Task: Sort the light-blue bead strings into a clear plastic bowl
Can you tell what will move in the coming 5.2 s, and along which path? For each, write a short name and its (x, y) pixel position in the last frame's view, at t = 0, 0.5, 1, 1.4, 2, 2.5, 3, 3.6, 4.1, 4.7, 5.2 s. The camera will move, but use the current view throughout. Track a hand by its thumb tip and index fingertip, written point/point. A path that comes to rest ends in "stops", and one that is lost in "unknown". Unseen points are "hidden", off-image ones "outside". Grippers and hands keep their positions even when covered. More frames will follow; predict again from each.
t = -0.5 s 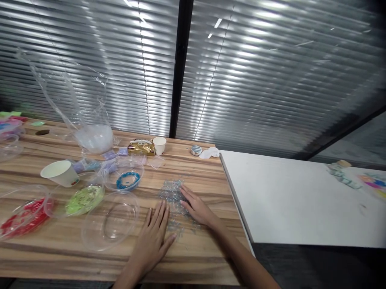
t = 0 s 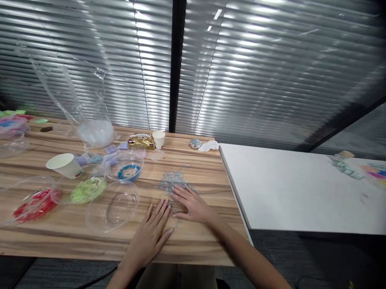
left hand: (171, 229)/(173, 207) (167, 228)/(168, 208) (165, 232)/(167, 210) (160, 226)/(155, 205) (159, 224)/(156, 203) (165, 217)/(161, 197) (164, 220)/(157, 196) (169, 224)/(166, 201) (171, 224)/(170, 202) (169, 225)/(170, 204) (167, 224)/(166, 202)
right hand: (173, 217)/(171, 195) (176, 207)/(172, 194) (175, 212)/(170, 196) (173, 214)/(172, 209) (174, 208)/(174, 212) (178, 205)/(176, 205) (182, 200)/(177, 202) (179, 210)/(173, 211) (182, 207)/(175, 208) (181, 207)/(173, 207) (176, 213)/(167, 214)

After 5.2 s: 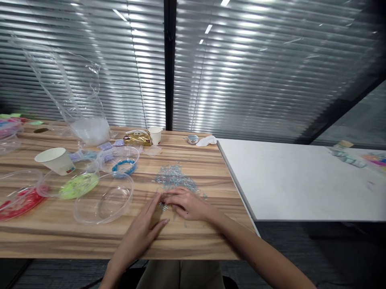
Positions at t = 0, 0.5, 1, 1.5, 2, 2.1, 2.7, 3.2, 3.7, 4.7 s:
right hand: (174, 206)/(164, 206) (180, 200)/(171, 202) (180, 199)/(170, 200) (177, 204)/(167, 208) (176, 206)/(166, 211) (178, 203)/(166, 207) (176, 203)/(166, 208) (175, 206)/(164, 208) (173, 208)/(162, 207) (173, 201)/(167, 201)

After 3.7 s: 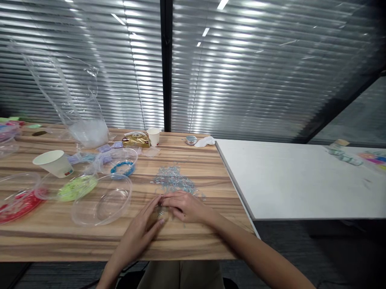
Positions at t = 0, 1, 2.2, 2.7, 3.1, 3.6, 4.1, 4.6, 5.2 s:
left hand: (161, 218)/(161, 196) (160, 203)/(159, 186) (149, 204)/(151, 185) (148, 205)/(151, 186) (150, 205)/(155, 189) (151, 205)/(157, 192) (153, 205)/(158, 193) (154, 205)/(160, 193) (159, 205)/(164, 194)
right hand: (172, 208)/(161, 208) (172, 201)/(165, 202) (172, 203)/(165, 204) (174, 200)/(166, 200) (172, 201)/(165, 201) (170, 206)/(163, 205) (172, 201)/(165, 201) (171, 204)/(166, 205) (170, 204)/(164, 204)

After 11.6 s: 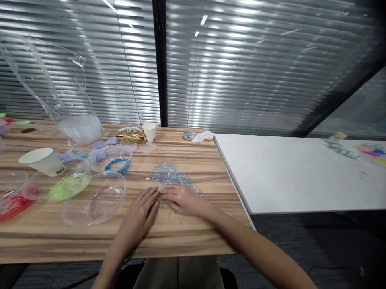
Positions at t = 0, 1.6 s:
left hand: (157, 204)/(161, 193) (148, 200)/(154, 196)
right hand: (167, 201)/(159, 200) (161, 208)/(161, 205)

